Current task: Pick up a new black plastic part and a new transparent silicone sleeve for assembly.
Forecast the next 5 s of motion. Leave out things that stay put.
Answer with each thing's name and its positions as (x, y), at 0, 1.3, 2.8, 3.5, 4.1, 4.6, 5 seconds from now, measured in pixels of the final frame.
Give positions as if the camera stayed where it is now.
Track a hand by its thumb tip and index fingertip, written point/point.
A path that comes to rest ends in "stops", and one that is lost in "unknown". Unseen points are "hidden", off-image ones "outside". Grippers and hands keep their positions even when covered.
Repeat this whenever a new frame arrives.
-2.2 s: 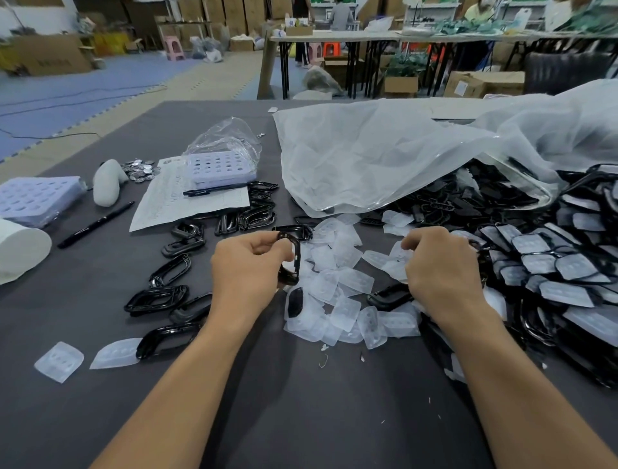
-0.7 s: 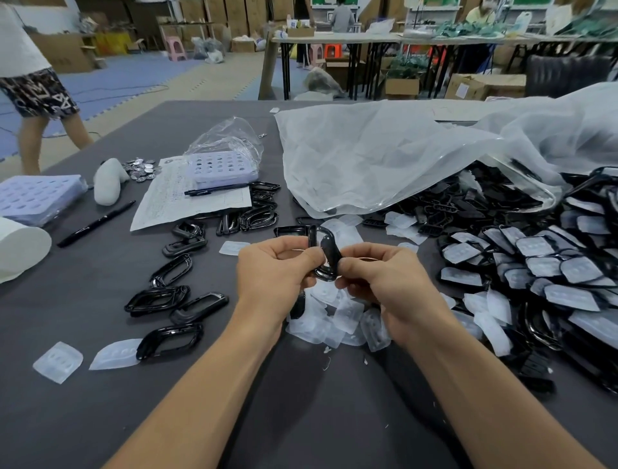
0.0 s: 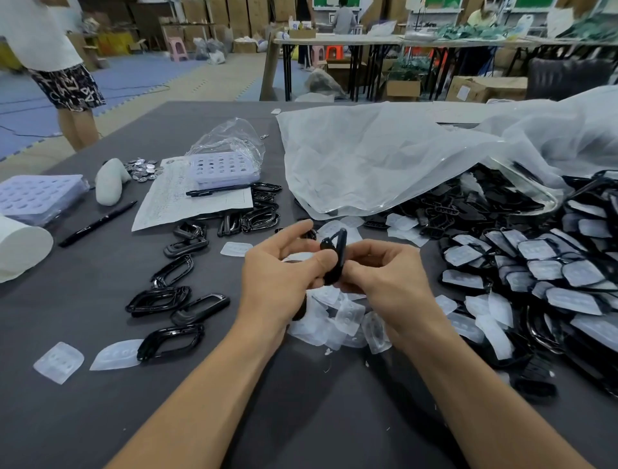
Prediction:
glossy black plastic key fob frame: (334, 257) (335, 253) (296, 254) (333, 279) stops
small black button insert: (333, 254) (334, 251) (296, 254) (333, 278) stops
left hand: (331, 253)/(318, 227) (337, 255)/(334, 250) (287, 252)/(282, 239) (325, 278)/(324, 265) (323, 278)/(322, 265) (324, 277)/(325, 260) (322, 274)/(334, 253)
right hand: (339, 272)/(333, 267) (341, 271)/(332, 251) (346, 321)/(352, 305) (356, 254)/(370, 246) (346, 250)/(350, 245) (346, 261)/(351, 251) (346, 249)/(353, 248)

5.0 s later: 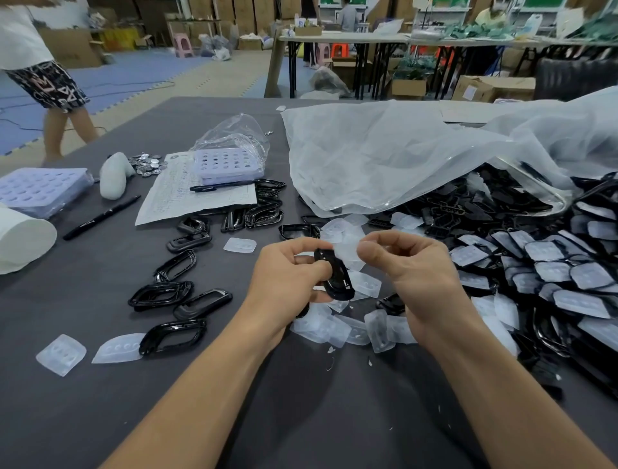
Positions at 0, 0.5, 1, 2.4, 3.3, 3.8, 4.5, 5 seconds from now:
glossy black plastic key fob frame: (334, 274) (335, 271) (348, 266) (344, 264) (351, 269) (342, 275) stops
translucent silicone sleeve: (351, 251) (343, 253) (338, 256) (344, 262) (350, 268) (341, 276) stops
left hand: (326, 271)/(338, 250) (324, 269)/(329, 254) (344, 256)/(349, 244) (332, 262)/(344, 246) (331, 265)/(350, 248) (335, 258)/(341, 264) (328, 289)/(340, 260) (317, 281)/(339, 256)
right hand: (351, 247)/(358, 246) (353, 248)/(355, 245) (337, 252)/(343, 255) (356, 260)/(356, 257) (357, 254)/(351, 257) (348, 267)/(339, 261) (352, 280)/(340, 259) (365, 275)/(339, 261)

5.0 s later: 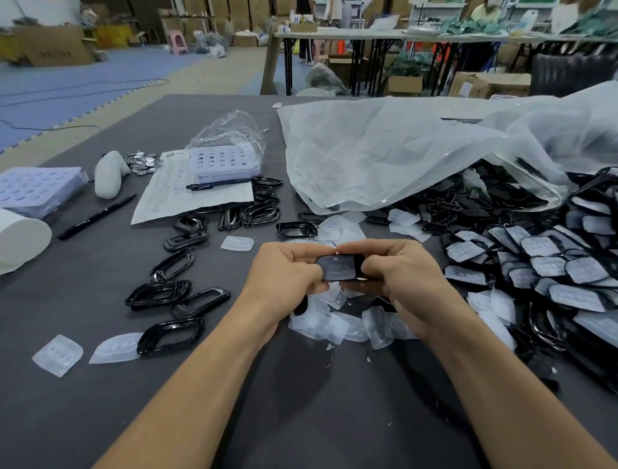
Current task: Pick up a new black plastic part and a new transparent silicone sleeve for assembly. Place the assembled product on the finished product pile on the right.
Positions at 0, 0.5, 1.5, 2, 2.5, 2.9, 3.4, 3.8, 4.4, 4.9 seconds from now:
glossy black plastic key fob frame: hidden hidden hidden (400, 298) (390, 298) (393, 299) (348, 260) (262, 214) (290, 232) (305, 241)
small black button insert: (300, 306) (300, 306) (300, 306) (300, 306) (300, 306) (300, 306) (300, 306) (300, 306) (320, 279) (337, 257)
left hand: (315, 278)/(337, 252) (328, 259)/(334, 253) (330, 262)/(338, 257) (328, 258)/(333, 238) (301, 267)/(315, 250) (275, 259)/(299, 234) (345, 258)/(340, 228) (255, 222)/(249, 226) (272, 235)/(265, 225) (286, 240)/(296, 227)
right hand: (363, 271)/(337, 258) (352, 262)/(334, 257) (344, 285)/(331, 255) (439, 252)/(444, 221) (399, 280)/(371, 284) (401, 284)/(386, 291) (350, 259)/(346, 258) (316, 283)/(312, 279) (329, 269)/(315, 273) (346, 253)/(336, 255)

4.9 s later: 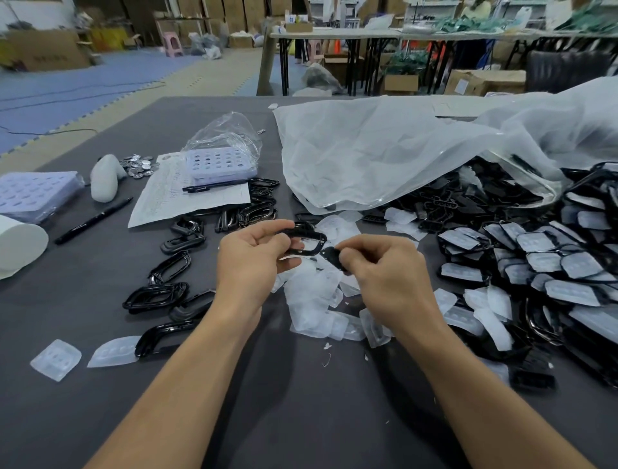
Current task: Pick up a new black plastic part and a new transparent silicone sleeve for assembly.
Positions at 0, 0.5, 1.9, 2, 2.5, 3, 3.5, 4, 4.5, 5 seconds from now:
glossy black plastic key fob frame: (302, 242) (322, 246) (340, 255) (330, 252) (334, 248) (330, 257) (331, 258) (339, 248) (331, 223) (338, 238)
small black button insert: (333, 257) (338, 243) (341, 255) (333, 252) (333, 247) (332, 256) (334, 257) (346, 262) (357, 238) (338, 239)
left hand: (283, 241)/(293, 227) (304, 239)/(306, 235) (333, 261)/(339, 245) (323, 255)/(331, 241) (318, 247)/(329, 233) (311, 254)/(329, 236) (315, 252)/(319, 240) (323, 247)/(329, 237) (326, 240)/(327, 239) (337, 257)/(339, 255)
right hand: (343, 253)/(333, 255) (348, 249)/(346, 241) (346, 248)/(354, 240) (344, 246)/(349, 237) (347, 246)/(342, 251) (345, 250)/(329, 247) (350, 240)/(338, 246) (349, 251)/(337, 256) (366, 241)/(362, 239) (350, 248)/(337, 233)

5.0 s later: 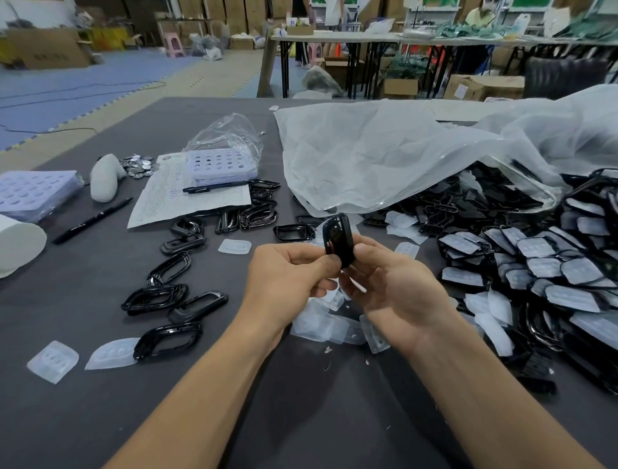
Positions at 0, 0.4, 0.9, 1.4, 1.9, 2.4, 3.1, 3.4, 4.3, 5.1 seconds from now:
glossy black plastic key fob frame: (339, 241) (334, 237) (333, 245) (330, 255) (328, 249) (337, 245) (335, 252) (324, 252) (319, 250) (328, 251)
small black button insert: (340, 242) (335, 238) (333, 244) (330, 255) (328, 249) (336, 244) (327, 250) (324, 252) (319, 250) (328, 251)
translucent silicone sleeve: hidden hidden hidden hidden hidden hidden hidden hidden (353, 244) (362, 267)
left hand: (338, 260)/(340, 258) (336, 259)/(340, 263) (333, 266)/(342, 261) (326, 259)/(322, 231) (314, 248)/(319, 228) (318, 249)/(322, 225) (331, 240)/(337, 242) (319, 248)/(327, 238) (312, 248)/(318, 239) (320, 246)/(333, 242)
right hand: (351, 252)/(337, 236) (342, 257)/(330, 244) (335, 266)/(331, 253) (336, 271)/(331, 263) (334, 257)/(331, 266) (341, 255)/(345, 266) (339, 263)/(338, 253) (332, 272)/(323, 254) (365, 251)/(367, 240) (353, 279)/(355, 285)

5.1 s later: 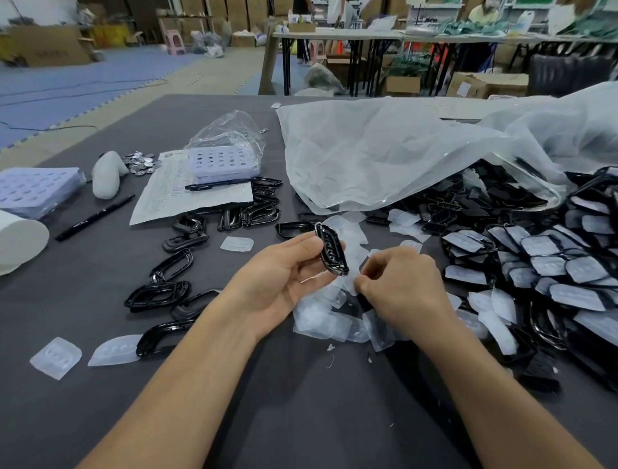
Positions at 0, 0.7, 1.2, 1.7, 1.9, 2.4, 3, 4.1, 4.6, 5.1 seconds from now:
glossy black plastic key fob frame: (331, 249) (336, 251) (335, 241) (335, 241) (336, 244) (347, 253) (344, 259) (340, 256) (342, 256) (342, 263)
translucent silicone sleeve: (365, 265) (370, 238) (339, 251) (339, 248) (354, 240) (348, 252) (344, 257) (339, 256) (342, 256) (342, 263)
left hand: (323, 244)/(336, 240) (332, 246)/(343, 237) (334, 244)/(345, 227) (331, 245)/(340, 229) (331, 248)/(342, 227) (341, 257)/(353, 231) (342, 264)/(353, 240) (323, 252)/(336, 242) (326, 250)/(328, 245) (332, 256)/(339, 251)
right hand: (356, 277)/(358, 284) (375, 231)/(378, 245) (343, 243)/(346, 232) (325, 257)/(340, 251) (364, 231)/(361, 240) (352, 237)/(356, 247) (347, 238)/(367, 269) (354, 253)/(352, 253) (359, 247)/(352, 250) (348, 254)/(343, 259)

